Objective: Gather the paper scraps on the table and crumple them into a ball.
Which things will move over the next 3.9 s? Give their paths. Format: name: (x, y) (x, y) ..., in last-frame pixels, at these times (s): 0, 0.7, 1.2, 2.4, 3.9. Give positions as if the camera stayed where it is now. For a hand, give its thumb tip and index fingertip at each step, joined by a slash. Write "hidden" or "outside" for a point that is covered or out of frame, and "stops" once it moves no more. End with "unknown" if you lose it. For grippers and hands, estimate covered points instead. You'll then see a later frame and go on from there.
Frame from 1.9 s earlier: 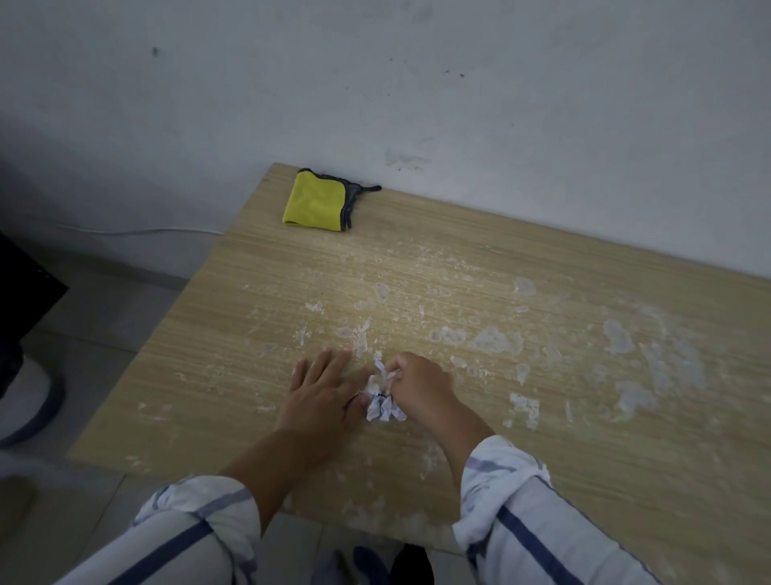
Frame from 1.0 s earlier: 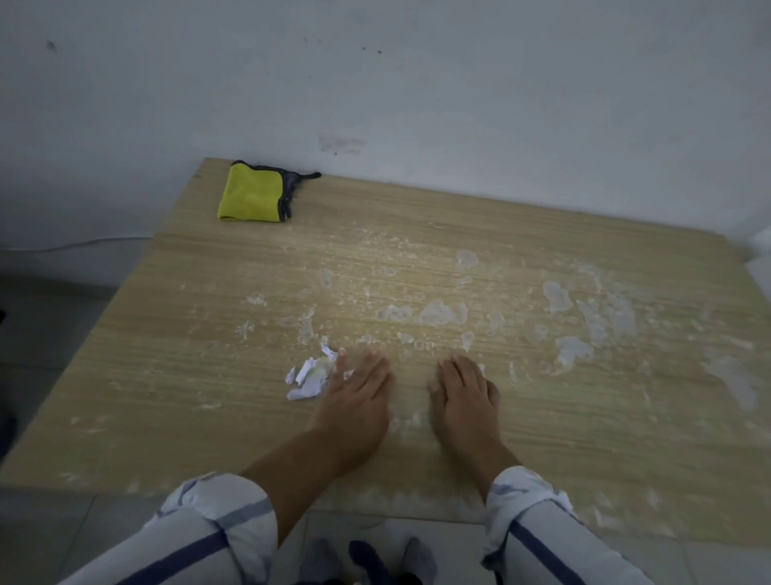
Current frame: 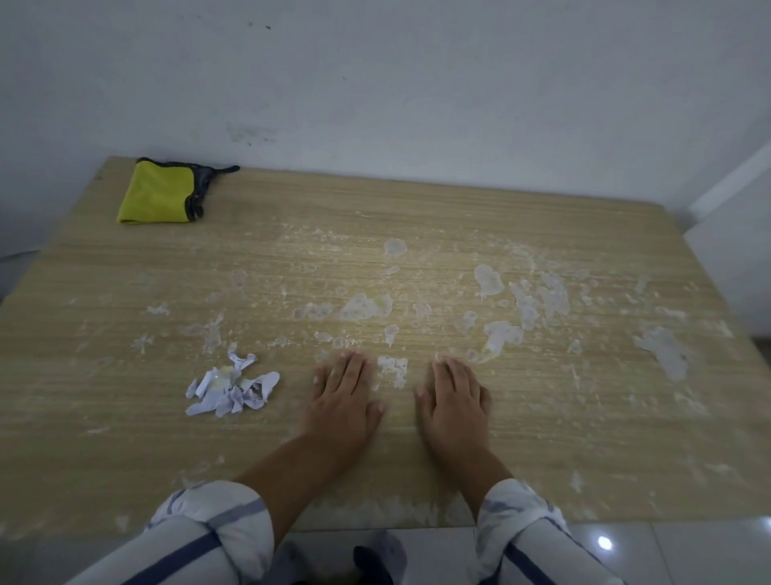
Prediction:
left hand: (383, 398)/(367, 349) (389, 337)/(368, 303) (386, 314)/(390, 288) (362, 291)/(364, 284) (217, 394)/(204, 350)
right hand: (423, 387)/(438, 360) (408, 346)/(415, 324) (397, 323)/(402, 309) (388, 303)/(389, 300) (247, 364)/(246, 371)

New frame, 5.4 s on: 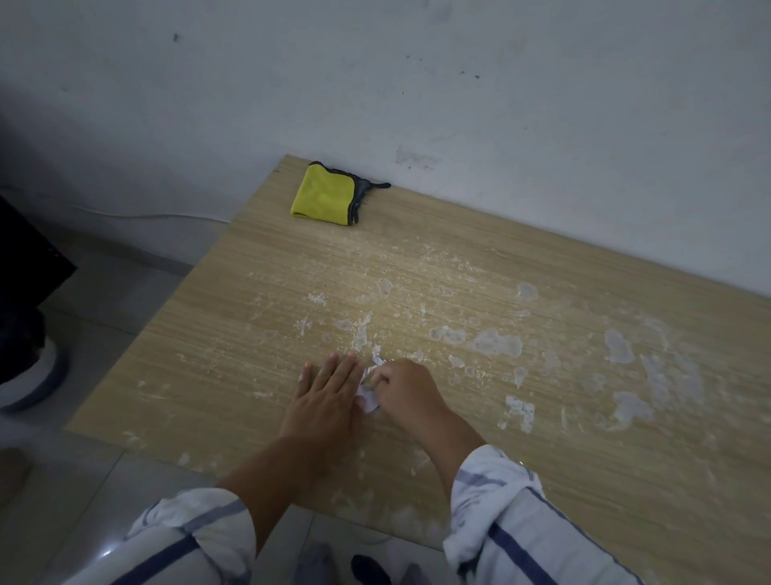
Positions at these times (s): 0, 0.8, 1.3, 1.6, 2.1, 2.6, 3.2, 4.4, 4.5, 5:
left hand: (360, 396)/(361, 352) (424, 416)/(423, 391) (530, 429)/(512, 386) (575, 415)/(546, 371) (602, 408)/(573, 366) (612, 413)/(594, 381) (623, 426)/(606, 402) (605, 414)/(596, 425) (601, 422)/(589, 430) (557, 396)/(555, 401)
right hand: (378, 381)/(375, 390) (472, 397)/(460, 379) (546, 412)/(541, 388) (582, 416)/(576, 398) (629, 435)/(628, 405) (636, 433)/(624, 409) (641, 426)/(621, 418) (619, 404)/(607, 412) (608, 406)/(599, 406) (563, 398)/(563, 383)

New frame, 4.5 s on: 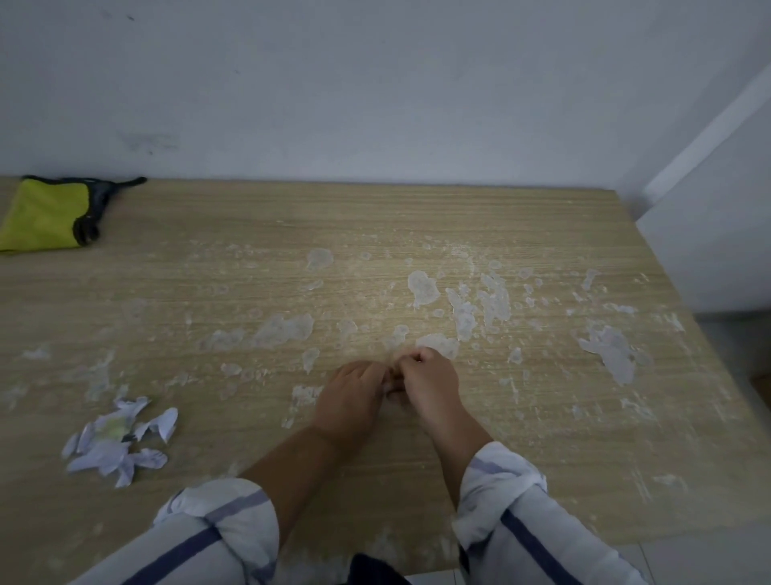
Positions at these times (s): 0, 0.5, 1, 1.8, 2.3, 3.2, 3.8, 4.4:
left hand: (383, 384)/(384, 393) (327, 375)/(328, 380) (170, 384)/(167, 369) (81, 469)/(106, 396) (72, 460)/(105, 396) (224, 450)/(232, 435) (273, 469)/(272, 431) (278, 490)/(287, 415)
right hand: (401, 360)/(394, 363) (341, 372)/(343, 355) (184, 387)/(185, 371) (109, 415)/(110, 413) (123, 426)/(135, 403) (241, 433)/(259, 409) (333, 449)/(340, 419) (303, 469)/(333, 434)

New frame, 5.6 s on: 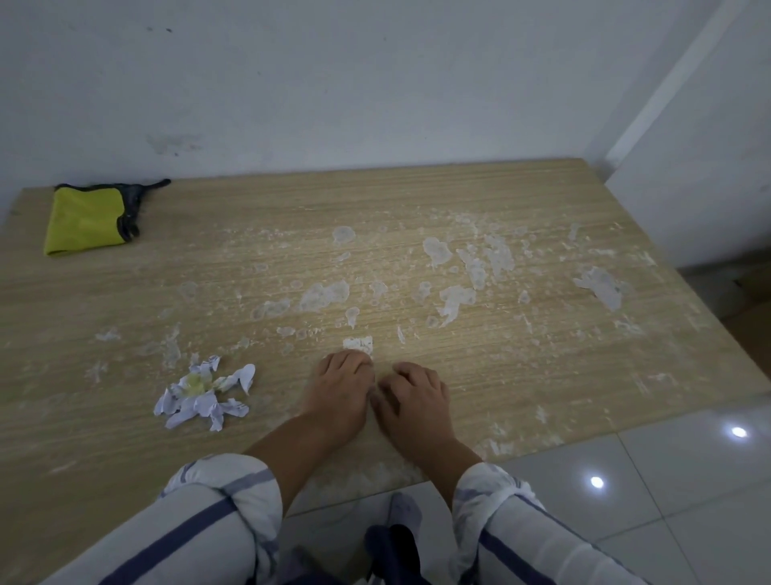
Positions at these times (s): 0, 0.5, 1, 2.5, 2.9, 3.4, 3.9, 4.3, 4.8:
bunch of white and yellow paper scraps: (204, 393) (204, 393) (204, 393) (204, 393) (204, 393) (204, 393) (204, 393) (219, 388) (206, 395)
left hand: (367, 383)/(366, 382) (373, 386)/(372, 385) (372, 376)/(370, 373) (250, 383)/(254, 342) (184, 417)/(160, 376) (166, 425)/(167, 377) (193, 426)/(210, 409) (185, 424)/(211, 406) (187, 413)/(168, 375)
right hand: (378, 391)/(381, 389) (385, 387)/(385, 388) (376, 381)/(375, 383) (296, 360)/(293, 369) (191, 386)/(189, 399) (187, 418)/(199, 411) (205, 404)/(216, 404) (234, 406)/(231, 364) (221, 413)/(224, 349)

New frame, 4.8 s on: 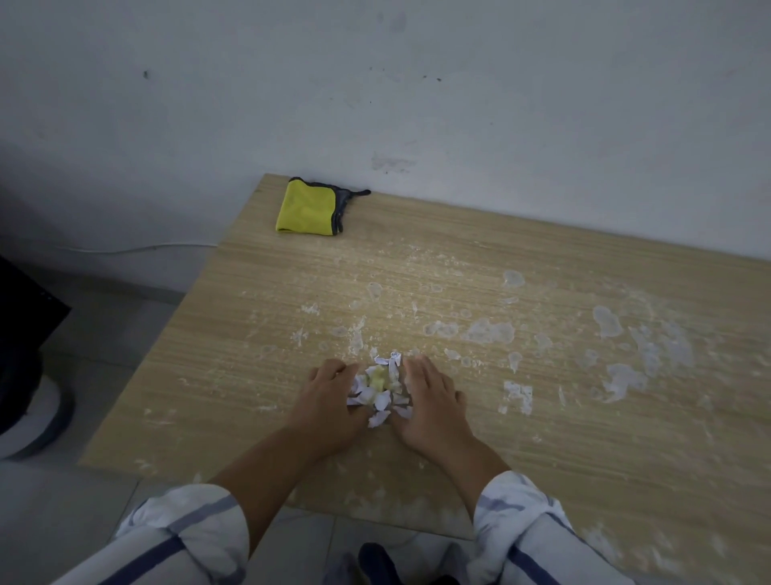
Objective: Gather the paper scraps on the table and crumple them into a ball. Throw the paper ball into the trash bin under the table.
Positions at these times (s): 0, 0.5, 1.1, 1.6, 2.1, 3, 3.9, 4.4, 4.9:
bunch of white and yellow paper scraps: (379, 388) (374, 395) (373, 387) (374, 379) (370, 382) (369, 373) (398, 367) (462, 362) (602, 384)
left hand: (371, 400)/(355, 359) (384, 426)/(368, 372) (362, 413)/(360, 350) (358, 414)/(351, 358) (367, 387)/(369, 383) (364, 380)/(366, 361) (405, 364)/(417, 379) (469, 362)/(471, 372) (613, 385)/(617, 390)
right hand: (392, 410)/(405, 354) (372, 421)/(391, 344) (397, 411)/(387, 347) (394, 392)/(398, 356) (366, 401)/(373, 347) (366, 375)/(363, 374) (399, 379)/(392, 384) (465, 368)/(458, 367) (602, 386)/(592, 387)

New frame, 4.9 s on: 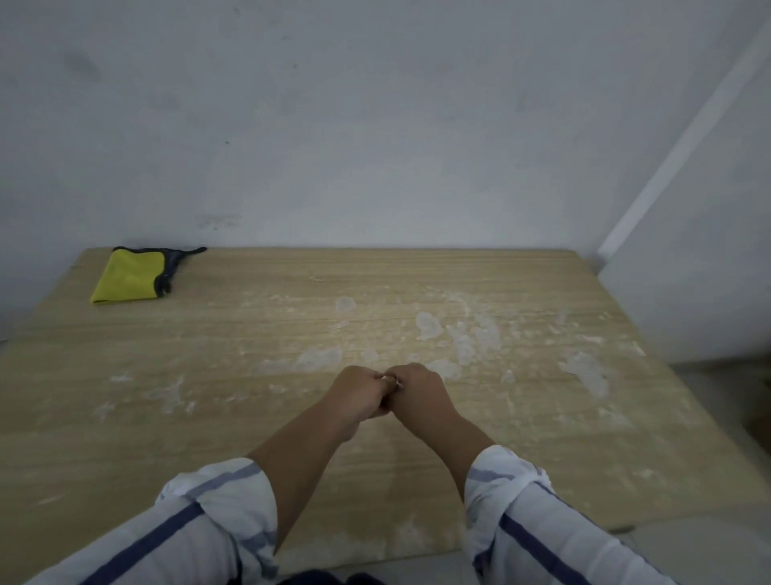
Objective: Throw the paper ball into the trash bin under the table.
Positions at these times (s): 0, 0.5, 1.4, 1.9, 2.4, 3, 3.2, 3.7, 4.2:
bunch of white and yellow paper scraps: (390, 382) (547, 374) (718, 383) outside (724, 451) (659, 465) (643, 454) (633, 465) (651, 487)
left hand: (396, 382)/(398, 385) (551, 375)/(553, 377) (725, 382)/(722, 385) outside/(759, 423) (737, 448)/(725, 446) (716, 395)/(699, 360) (681, 391)/(659, 360) stops
right hand: (392, 385)/(390, 388) (542, 376)/(543, 389) (711, 385)/(696, 388) outside/(760, 420) (729, 452)/(714, 452) (664, 457)/(658, 462) (654, 455)/(645, 456) (649, 459)/(645, 462) (655, 454)/(652, 461)

